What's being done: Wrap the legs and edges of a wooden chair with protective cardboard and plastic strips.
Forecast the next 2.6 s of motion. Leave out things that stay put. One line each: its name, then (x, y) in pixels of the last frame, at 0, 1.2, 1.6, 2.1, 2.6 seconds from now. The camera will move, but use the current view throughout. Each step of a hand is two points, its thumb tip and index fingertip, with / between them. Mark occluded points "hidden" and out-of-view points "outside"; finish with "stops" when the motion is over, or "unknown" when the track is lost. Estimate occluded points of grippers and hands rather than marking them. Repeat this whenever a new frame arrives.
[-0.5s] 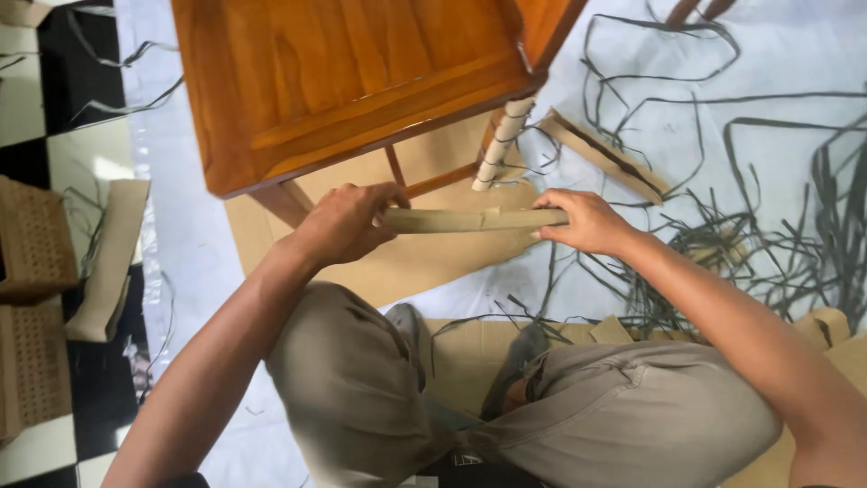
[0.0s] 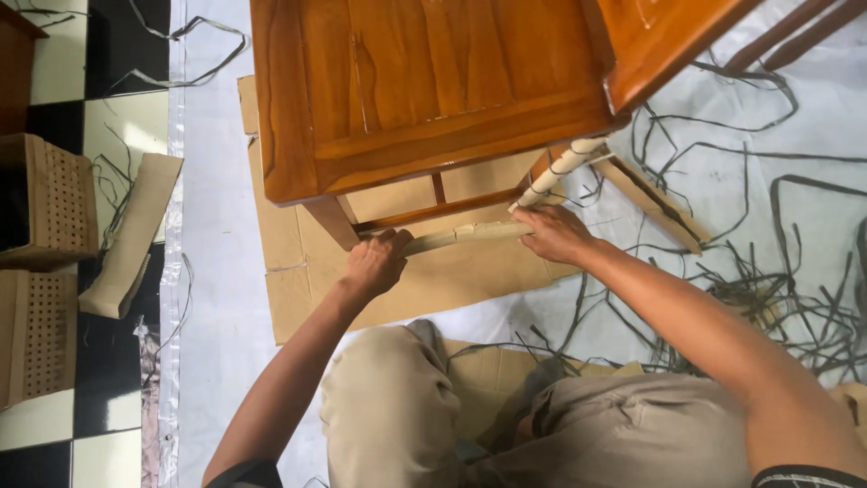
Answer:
folded cardboard strip: (463, 235) (443, 217) (452, 215) stops
left hand: (400, 262)/(406, 243) (394, 243)/(393, 237) (430, 224)/(428, 225) (439, 232)/(427, 223) (438, 224)/(423, 216)
right hand: (526, 239)/(514, 220) (482, 213)/(478, 208) (476, 207)/(471, 212) (488, 223)/(479, 199) (618, 296)/(617, 292)

